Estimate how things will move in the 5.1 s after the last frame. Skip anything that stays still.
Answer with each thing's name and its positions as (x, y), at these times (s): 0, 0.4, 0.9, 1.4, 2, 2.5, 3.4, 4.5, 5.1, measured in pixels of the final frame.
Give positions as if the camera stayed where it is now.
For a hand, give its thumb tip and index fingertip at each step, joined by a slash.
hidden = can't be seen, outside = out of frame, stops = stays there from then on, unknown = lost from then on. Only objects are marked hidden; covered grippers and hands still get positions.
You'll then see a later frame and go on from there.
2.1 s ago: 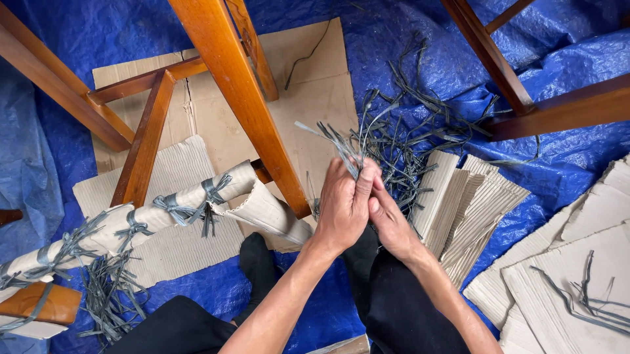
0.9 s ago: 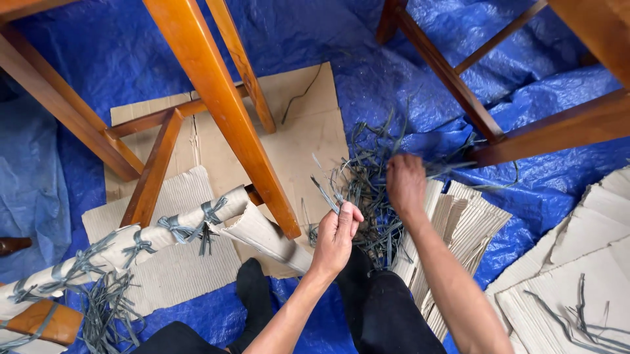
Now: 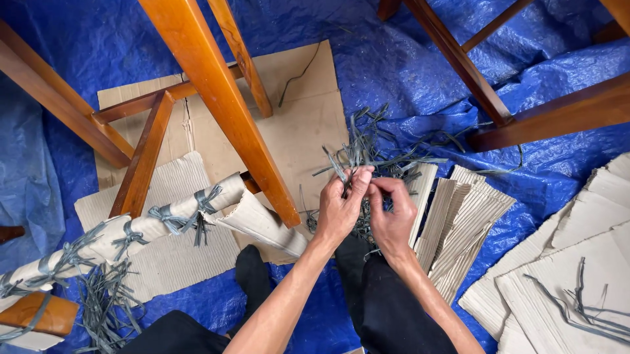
bundle of grey plastic strings: (345, 175) (343, 172) (320, 213) (215, 327) (244, 346) (295, 334) (133, 253) (242, 218) (223, 213)
left hand: (364, 173)/(368, 170) (354, 174)/(359, 191) (331, 218)/(339, 237) (229, 335)/(251, 345) (255, 353)/outside outside (156, 288)/(187, 282) (257, 230)/(268, 231) (212, 249)/(240, 259)
right hand: (371, 185)/(375, 182) (358, 199)/(361, 192) (379, 187)/(395, 153) (403, 238)/(453, 220) (410, 244)/(436, 226) (438, 255)/(449, 241) (354, 160)/(356, 159) (334, 184)/(334, 183) (263, 258)/(267, 258)

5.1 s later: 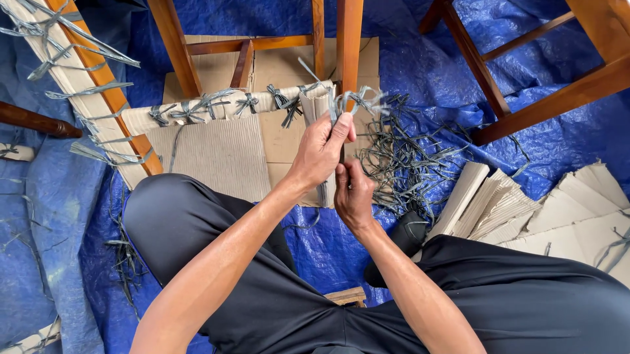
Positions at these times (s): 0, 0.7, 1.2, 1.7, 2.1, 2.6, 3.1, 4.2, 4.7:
bundle of grey plastic strings: (338, 114) (319, 108) (324, 113) (332, 117) (346, 128) (329, 115) (338, 125) (315, 108) (313, 111)
left hand: (348, 116)/(347, 140) (327, 113)/(334, 137) (332, 118)/(337, 142) (348, 125)/(346, 141) (365, 142)/(365, 140) (344, 123)/(351, 138) (347, 124)/(354, 146) (321, 114)/(324, 144) (324, 118)/(326, 147)
right hand: (340, 165)/(341, 167) (366, 195)/(367, 187) (373, 168)/(376, 171) (409, 137)/(400, 144) (379, 142)/(371, 147) (381, 139)/(366, 136) (346, 156)/(346, 152) (355, 199)/(356, 181) (363, 187)/(365, 183)

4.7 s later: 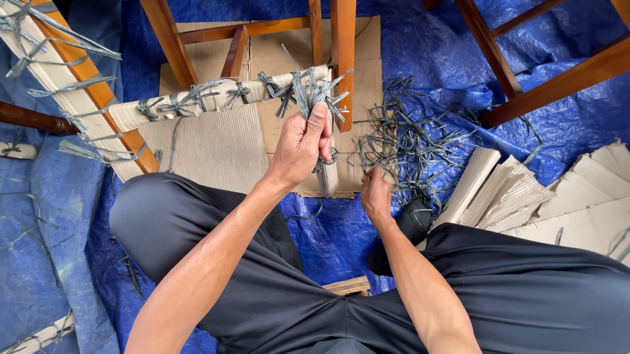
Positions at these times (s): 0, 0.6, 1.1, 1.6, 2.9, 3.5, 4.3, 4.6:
bundle of grey plastic strings: (311, 99) (336, 119) (325, 108) (338, 118) (301, 93) (301, 100) (309, 102) (294, 94)
left hand: (322, 107)/(326, 137) (354, 125)/(348, 141) (343, 116)/(353, 132) (353, 126)/(361, 141) (316, 101)/(331, 128) (316, 105)/(329, 130) (326, 110)/(331, 132) (304, 97)/(314, 125)
right hand: (368, 176)/(371, 172) (377, 141)/(375, 143) (343, 153)/(342, 157) (367, 143)/(359, 137) (319, 170)/(334, 142) (377, 187)/(380, 184) (323, 171)/(324, 173) (362, 157)/(355, 161)

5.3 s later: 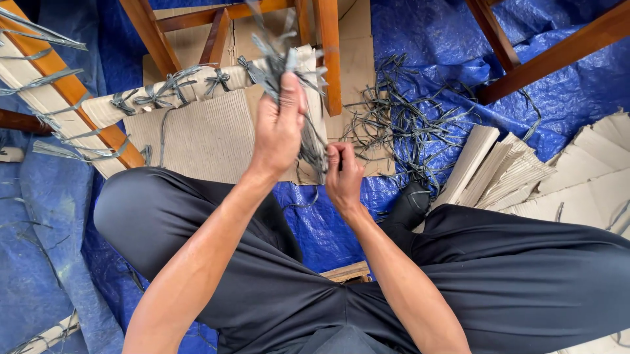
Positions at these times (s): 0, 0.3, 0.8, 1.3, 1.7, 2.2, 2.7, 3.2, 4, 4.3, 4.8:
bundle of grey plastic strings: (279, 79) (267, 78) (280, 85) (319, 108) (288, 84) (258, 76) (285, 87) (286, 87) (322, 109) (321, 109) (293, 88)
left hand: (291, 82)/(300, 115) (271, 76)/(288, 109) (293, 87)/(303, 119) (337, 107)/(345, 124) (305, 84)/(315, 111) (271, 70)/(286, 101) (301, 88)/(309, 123) (299, 91)/(308, 124) (340, 117)/(339, 121) (347, 125)/(337, 124) (309, 90)/(321, 109)
right hand: (329, 148)/(329, 150) (360, 156)/(361, 150) (373, 140)/(373, 143) (346, 132)/(354, 130) (309, 158)/(313, 156) (330, 162)/(330, 160) (372, 172)/(372, 168) (362, 180)/(367, 170) (351, 122)/(355, 121) (338, 132)/(344, 133) (319, 144)/(322, 145)

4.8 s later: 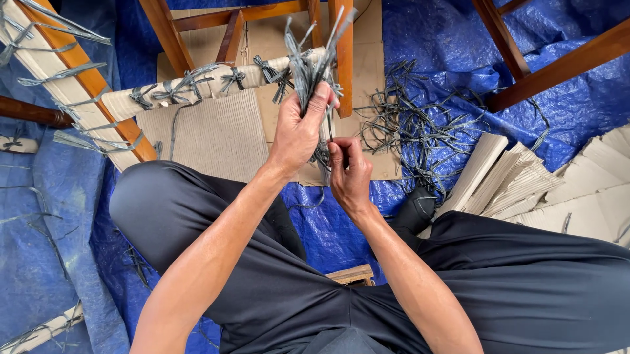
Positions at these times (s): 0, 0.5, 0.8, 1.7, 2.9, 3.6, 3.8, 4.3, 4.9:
bundle of grey plastic strings: (309, 87) (301, 79) (306, 80) (329, 103) (313, 94) (312, 90) (312, 92) (322, 98) (329, 97)
tangled pile of grey strings: (411, 125) (411, 125) (411, 125) (411, 125) (411, 125) (411, 125) (411, 125) (404, 113) (394, 126)
curved grey string: (547, 126) (547, 126) (547, 126) (547, 126) (547, 126) (547, 126) (547, 126) (547, 126) (561, 126)
left hand: (326, 89)/(337, 108) (315, 79)/(328, 90) (326, 82)/(341, 97) (352, 112)/(360, 115) (336, 98)/(345, 107) (334, 95)/(344, 107) (336, 98)/(345, 109) (344, 106)/(351, 115) (349, 105)/(354, 115)
right hand: (331, 143)/(334, 145) (337, 144)/(338, 148) (365, 148)/(363, 151) (345, 128)/(343, 130) outside (422, 145)/(431, 134) (435, 139)/(451, 116) (418, 148)/(423, 140) (519, 137)/(527, 135)

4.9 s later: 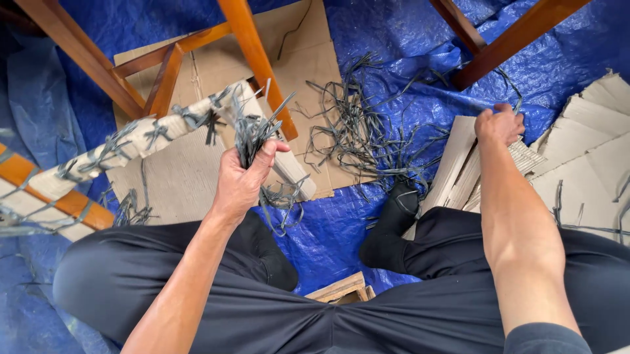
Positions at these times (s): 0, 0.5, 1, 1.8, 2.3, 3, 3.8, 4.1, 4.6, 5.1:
bundle of grey plastic strings: (252, 141) (256, 136) (223, 140) (258, 149) (284, 187) (221, 113) (223, 99) (204, 87) (136, 105) (159, 108)
wavy dark grey string: (293, 30) (293, 30) (293, 30) (293, 30) (291, 19) outside (213, 55) hidden hidden hidden
curved grey string: (518, 98) (487, 104) (202, 195) hidden hidden hidden hidden hidden hidden hidden
left hand: (273, 145)/(286, 150) (276, 142)/(288, 147) (239, 144)/(265, 151) (274, 153)/(284, 171) (288, 172)/(301, 191) (238, 106)/(266, 130) (242, 94)/(265, 108) (207, 82)/(242, 101) (128, 84)/(170, 105) (163, 95)/(198, 115)
right hand: (484, 113)/(492, 109) (460, 102)/(459, 105) (288, 143)/(302, 159) (330, 50)/(323, 58) (289, 61)/(284, 49) (291, 13)/(298, 21) (252, 130)/(259, 108) (255, 140)/(248, 134) (327, 148)/(330, 141) (342, 150)/(347, 148)

